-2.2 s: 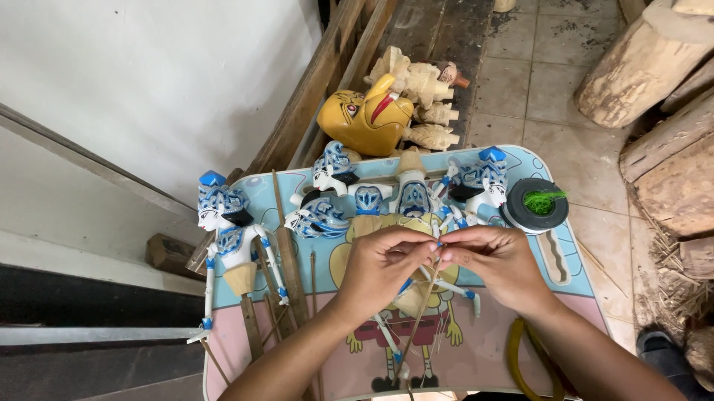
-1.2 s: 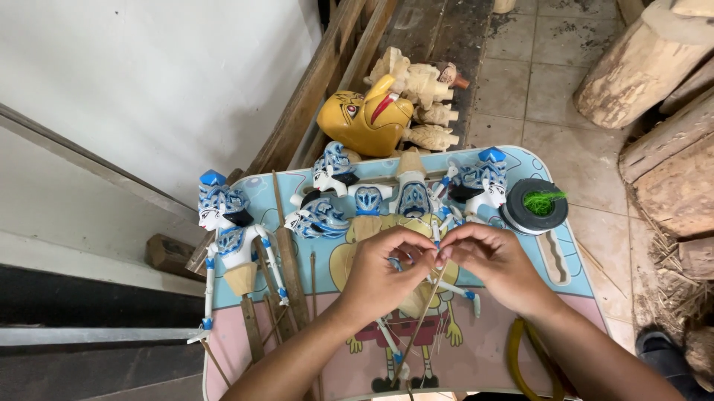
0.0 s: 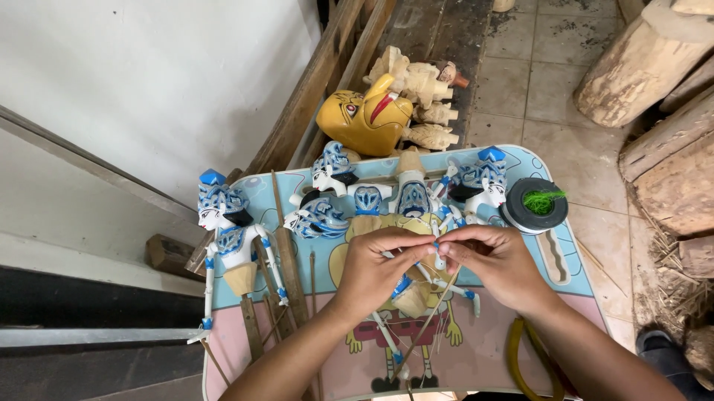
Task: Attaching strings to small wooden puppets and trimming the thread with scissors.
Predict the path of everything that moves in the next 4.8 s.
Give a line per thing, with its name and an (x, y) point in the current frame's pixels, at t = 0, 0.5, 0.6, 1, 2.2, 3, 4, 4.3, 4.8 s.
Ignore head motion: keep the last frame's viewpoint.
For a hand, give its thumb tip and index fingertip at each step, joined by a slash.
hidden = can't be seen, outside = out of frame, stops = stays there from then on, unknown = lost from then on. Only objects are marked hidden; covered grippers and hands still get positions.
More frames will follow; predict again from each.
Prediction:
thin bamboo rod with white string: (427, 321) (428, 319) (430, 318) (431, 318) (463, 297) (463, 295) (531, 344) (510, 334) (498, 338)
left hand: (430, 246)/(437, 233) (433, 250)/(437, 241) (434, 251)/(436, 240) (436, 252)/(435, 239) (440, 301)/(462, 286) (428, 287)/(454, 285) (440, 272)/(440, 257) (419, 245)/(439, 230) (410, 243)/(434, 232)
right hand: (446, 250)/(438, 244) (447, 250)/(439, 244) (446, 248)/(439, 243) (440, 251)/(434, 244) (508, 207)/(524, 225) (507, 208)/(516, 222) (487, 246)/(480, 245) (470, 246)/(462, 239) (457, 244)/(454, 237)

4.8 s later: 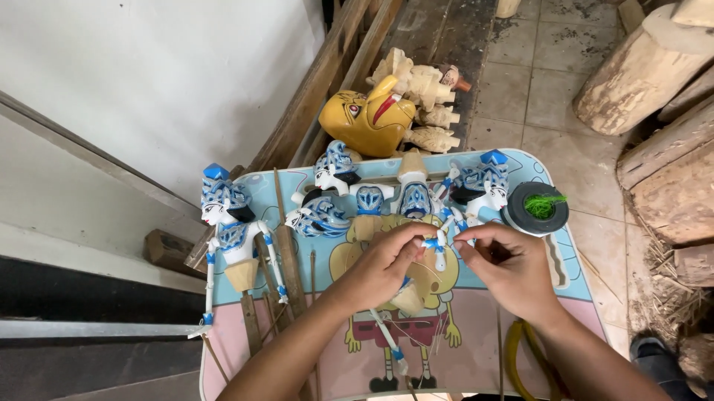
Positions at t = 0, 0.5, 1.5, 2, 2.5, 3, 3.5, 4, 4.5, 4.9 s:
thin bamboo rod with white string: (500, 340) (496, 338) (494, 337) (494, 336) (474, 333) (474, 329) (472, 328) (472, 329) (459, 338) (459, 338)
left hand: (414, 243)/(438, 233) (429, 246)/(442, 246) (432, 252)/(444, 247) (433, 251)/(444, 245) (430, 244)/(439, 239) (429, 244)/(438, 238) (431, 245)/(440, 233) (427, 241)/(435, 237) (419, 235)/(430, 233) (420, 237)/(431, 234)
right hand: (460, 246)/(458, 238) (456, 247)/(455, 243) (453, 252)/(448, 248) (454, 252)/(451, 248) (457, 243)/(446, 229) (455, 244)/(455, 240) (446, 245)/(445, 240) (445, 248)/(444, 237) (479, 226)/(470, 215) (467, 244)/(461, 243)

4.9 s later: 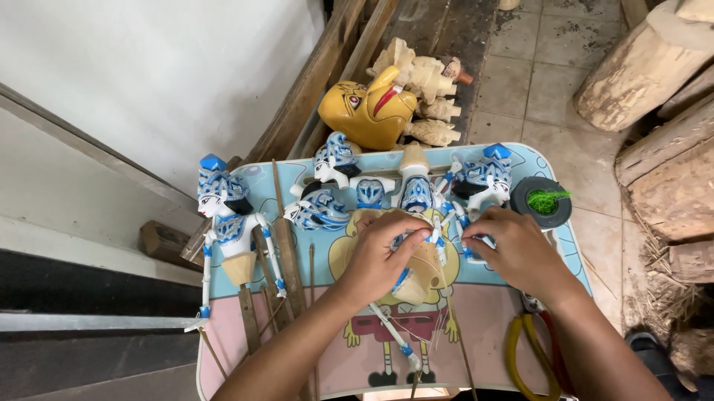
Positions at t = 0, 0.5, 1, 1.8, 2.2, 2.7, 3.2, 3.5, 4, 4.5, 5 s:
thin bamboo rod with white string: (462, 336) (462, 336) (462, 336) (451, 318) stops
dark thread spool with green tuft: (541, 202) (541, 202) (541, 202) (541, 202) (541, 202) (541, 202) (541, 202) (541, 202) (541, 202) (536, 193) (559, 173)
left hand: (423, 231)/(434, 228) (426, 235)/(430, 234) (425, 233)/(429, 233) (402, 216)/(409, 216) (394, 216)/(406, 219) (394, 216)/(406, 219) (394, 216)/(405, 219) (393, 215)/(407, 219) (396, 217)/(408, 221) (400, 217)/(406, 221) (402, 218)/(409, 221)
right hand: (469, 238)/(463, 237) (588, 177)/(585, 180) (561, 178)/(552, 181) (554, 176)/(556, 170) (497, 214)/(487, 207) (427, 260)/(429, 260) (450, 246)/(450, 236) (494, 211)/(491, 213) (495, 207)/(488, 202) (514, 207)/(549, 166) (578, 167)/(585, 155)

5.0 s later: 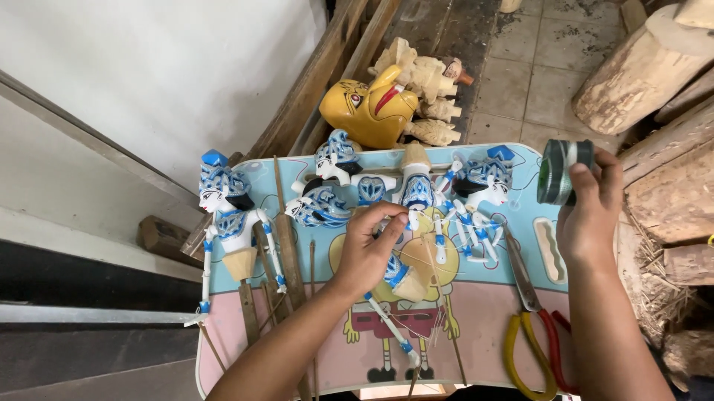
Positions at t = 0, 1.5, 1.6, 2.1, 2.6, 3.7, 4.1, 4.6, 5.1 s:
dark thread spool with green tuft: (564, 172) (539, 200) stops
right hand: (579, 168)/(586, 156) (498, 223)/(497, 222) (497, 224)/(499, 224) (498, 216)/(496, 215) (469, 224)/(468, 215) (454, 232)/(444, 225) (453, 247)/(431, 238) (456, 249)/(445, 230) (456, 246)/(437, 246)

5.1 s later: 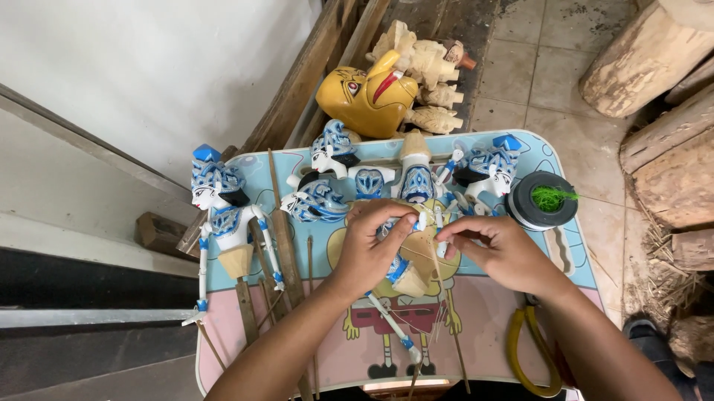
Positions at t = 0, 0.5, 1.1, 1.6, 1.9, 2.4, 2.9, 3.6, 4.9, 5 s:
headless blue-and-white puppet with jointed arms: (398, 268) (398, 269) (398, 269) (402, 274) (402, 277) stops
thin bamboo rod with white string: (452, 314) (454, 314) (464, 307) (466, 302) (464, 302) (457, 303) (450, 307) (461, 302) stops
left hand: (412, 213)/(421, 216) (412, 214)/(421, 216) (412, 216)/(422, 216) (422, 225)/(426, 225) (420, 227)/(423, 227) (413, 233)/(410, 242) (421, 246)/(421, 252) stops
right hand: (456, 241)/(436, 241) (454, 245)/(447, 244) (475, 223)/(484, 223) (483, 205)/(494, 205) (479, 209)/(486, 207) (482, 209)/(482, 210) (466, 223)/(466, 223) (464, 225)/(450, 212) (445, 239)/(443, 225) (445, 240)/(445, 225)

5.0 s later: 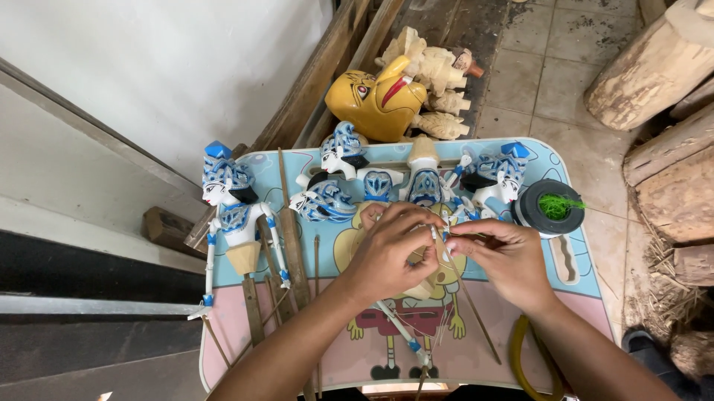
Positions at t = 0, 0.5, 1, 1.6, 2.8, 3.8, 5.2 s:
right hand: (452, 245)/(452, 230) (452, 241)/(450, 229) (450, 241)/(451, 229) (449, 242)/(450, 228) (459, 232)/(462, 209) (458, 236)/(470, 199) (455, 237)/(443, 228)

